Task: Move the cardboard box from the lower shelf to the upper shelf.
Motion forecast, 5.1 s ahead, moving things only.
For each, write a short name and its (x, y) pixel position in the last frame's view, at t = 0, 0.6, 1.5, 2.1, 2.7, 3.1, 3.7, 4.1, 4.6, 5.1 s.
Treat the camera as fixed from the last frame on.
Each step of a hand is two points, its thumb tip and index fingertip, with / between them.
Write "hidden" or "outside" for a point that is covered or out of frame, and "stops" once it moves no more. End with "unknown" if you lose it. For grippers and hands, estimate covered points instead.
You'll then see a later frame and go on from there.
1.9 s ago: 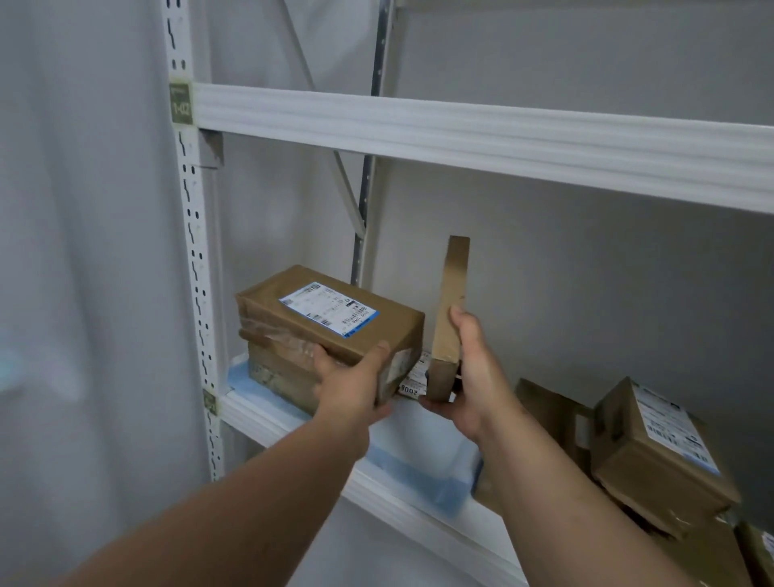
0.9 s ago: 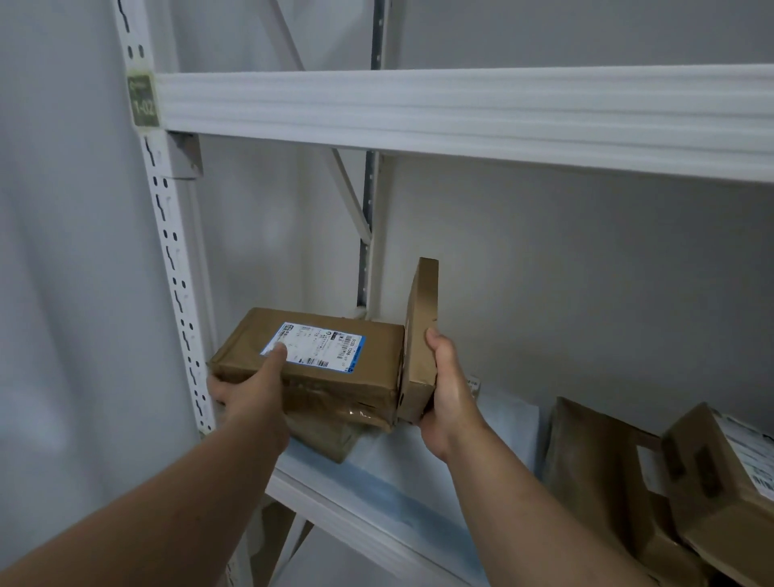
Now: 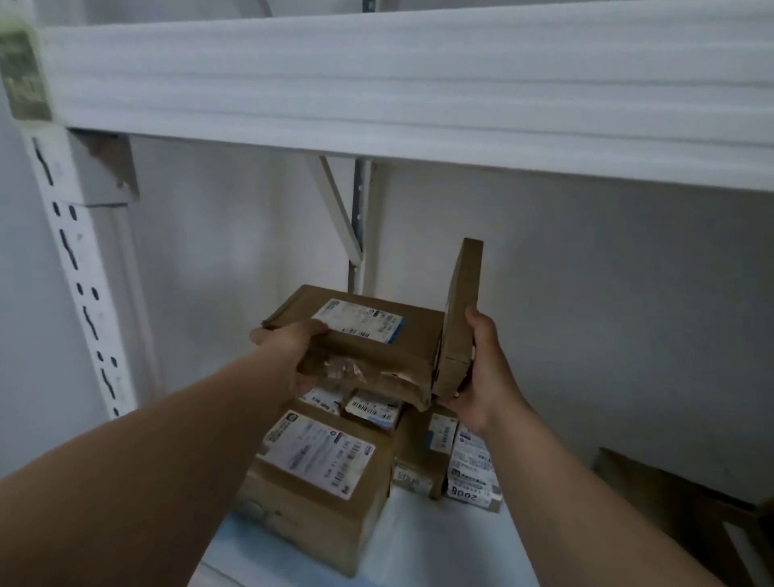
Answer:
brown taped box with blue-edged label: (357, 343) (362, 375) stops
thin flat printed cardboard box: (458, 317) (445, 359) (540, 390) outside outside hidden hidden hidden hidden hidden
left hand: (331, 326)/(293, 335) (288, 349)/(290, 357) (465, 320)/(442, 328) outside outside unknown
right hand: (464, 306)/(435, 325) (448, 340)/(423, 363) (535, 379)/(531, 397) outside unknown

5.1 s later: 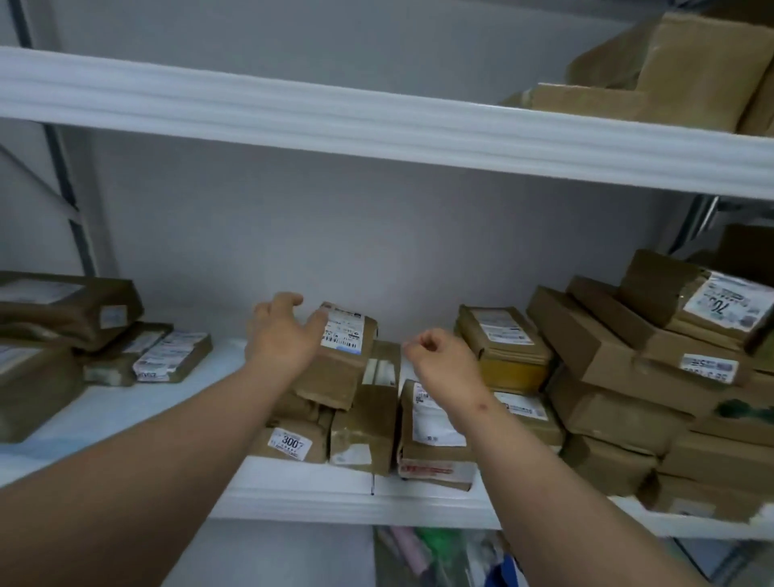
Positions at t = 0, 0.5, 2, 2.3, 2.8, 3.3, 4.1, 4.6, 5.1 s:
cardboard box with 2010 sticker: (335, 355) (339, 338) (370, 353) (399, 316) (445, 276) (505, 150) outside outside outside
left hand: (322, 309)/(303, 302) (312, 327)/(315, 329) (278, 382)/(331, 324) (359, 386)/(351, 255) (425, 277)/(339, 118) (473, 66)/(434, 25) outside outside outside
right hand: (407, 339)/(408, 349) (354, 351)/(350, 355) (439, 339)/(404, 335) (485, 326)/(445, 321) (534, 274)/(454, 244) (648, 171)/(529, 146) outside outside outside

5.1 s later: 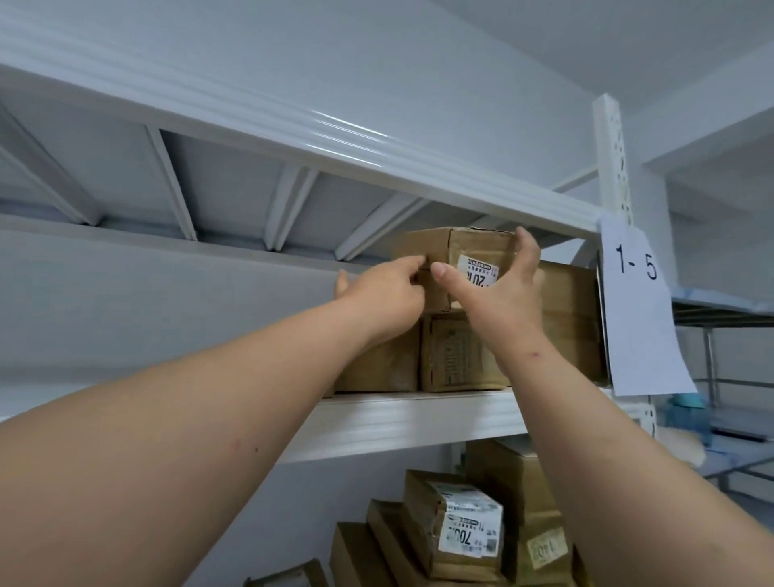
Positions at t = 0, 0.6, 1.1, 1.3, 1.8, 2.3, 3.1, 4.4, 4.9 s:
small cardboard box with 7002 sticker: (453, 523) (453, 523) (453, 523) (453, 523) (449, 517) (454, 517) (465, 497) outside outside
wide flat cardboard box with small labels: (402, 545) (402, 545) (402, 545) (402, 545) (402, 545) outside (373, 537) hidden hidden
left hand: (414, 278)/(422, 249) (450, 283)/(430, 279) (409, 386)/(400, 352) (420, 512)/(410, 485) (421, 545)/(383, 543) (415, 539)/(395, 573) outside unknown
right hand: (436, 263)/(517, 226) (491, 297)/(495, 270) (449, 404)/(442, 409) (447, 470)/(451, 481) (430, 507)/(462, 491) (466, 497)/(493, 491) (506, 488)/(472, 488) outside outside

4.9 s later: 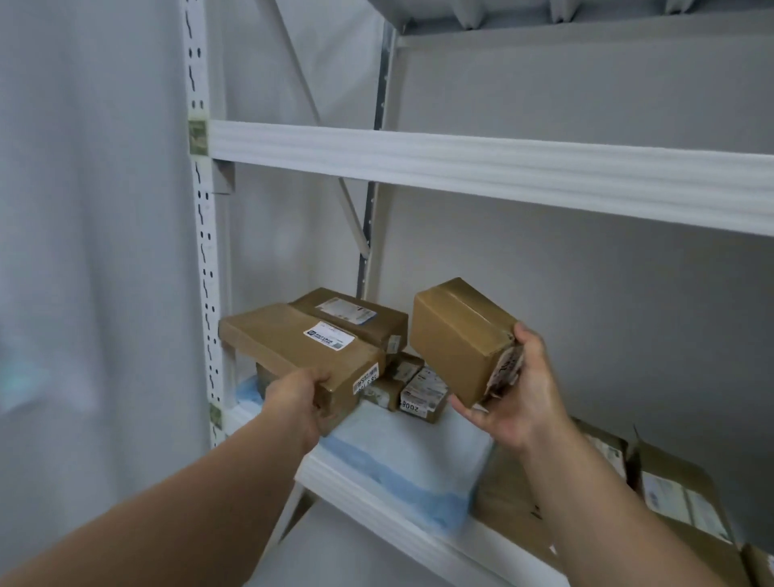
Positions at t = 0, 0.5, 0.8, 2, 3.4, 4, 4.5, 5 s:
small cardboard box with 7002 sticker: (466, 340) (408, 327) (394, 326) (412, 339) (468, 398) stops
small narrow cardboard box with barcode label: (602, 458) (602, 458) (602, 458) (602, 458) (602, 458) (602, 458) (602, 458) (585, 467)
left hand: (333, 375)/(323, 373) (328, 354)/(322, 357) (324, 349)/(300, 359) (384, 297)/(407, 329) (414, 372)/(412, 372) (418, 383)/(419, 383) (430, 391)/(431, 391) (494, 416)/(494, 420)
right hand: (510, 326)/(484, 340) (441, 313)/(427, 330) (423, 312)/(412, 327) (449, 328)/(437, 331) (492, 391)/(472, 398) (461, 394)/(506, 392) (463, 386)/(489, 378) (554, 465)/(601, 452)

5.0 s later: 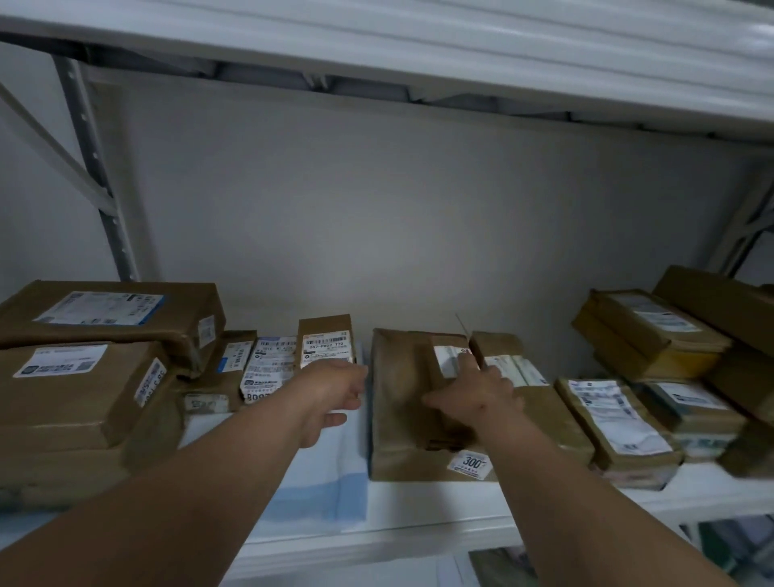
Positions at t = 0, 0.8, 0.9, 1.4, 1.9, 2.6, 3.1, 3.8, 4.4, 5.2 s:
small narrow cardboard box with barcode label: (450, 378) (468, 356) (472, 357) (486, 378) (499, 390) (504, 355) (576, 353) outside hidden hidden
long taped cardboard box: (530, 393) (530, 393) (530, 393) (528, 401) (525, 398) (569, 348) (642, 353) outside hidden hidden
left hand: (367, 373)/(367, 376) (456, 340)/(465, 359) (456, 343)/(467, 358) (480, 361)/(461, 369) (486, 378)/(486, 385) (491, 339)/(472, 353) (553, 342)/(537, 346) outside unknown
right hand: (430, 392)/(460, 359) (500, 356)/(484, 343) (506, 352)/(491, 344) (509, 402)/(527, 385) (505, 439)/(516, 396) (595, 328)/(570, 347) (717, 363)/(637, 375) outside unknown

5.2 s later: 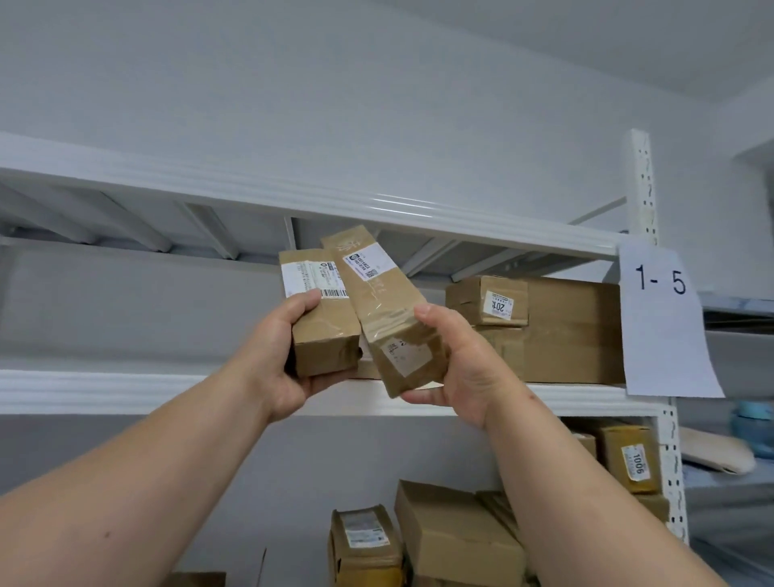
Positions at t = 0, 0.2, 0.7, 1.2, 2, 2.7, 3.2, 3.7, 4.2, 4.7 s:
small narrow cardboard box with barcode label: (319, 311) (338, 302) (388, 292) (386, 296) (388, 313) (434, 273) (455, 266) (443, 269) (447, 276) (447, 276)
long taped cardboard box: (383, 310) (406, 303) (453, 291) (423, 301) (424, 305) (433, 305) (439, 306) stops
left hand: (327, 296)/(333, 303) (349, 287)/(351, 299) (393, 274)/(388, 293) (386, 274)/(384, 297) (385, 298)/(396, 317) (414, 253)/(420, 272) (444, 264)/(440, 261) (429, 277)/(432, 278) (426, 293)/(421, 286) (421, 392)/(415, 377)
right hand: (409, 311)/(408, 321) (428, 300)/(431, 307) (461, 262)/(468, 277) (423, 277)/(451, 281) (426, 287)/(445, 287) (421, 293)/(446, 249) (455, 262)/(468, 247) (462, 274)/(458, 261) (458, 291)/(453, 294) (439, 398)/(435, 404)

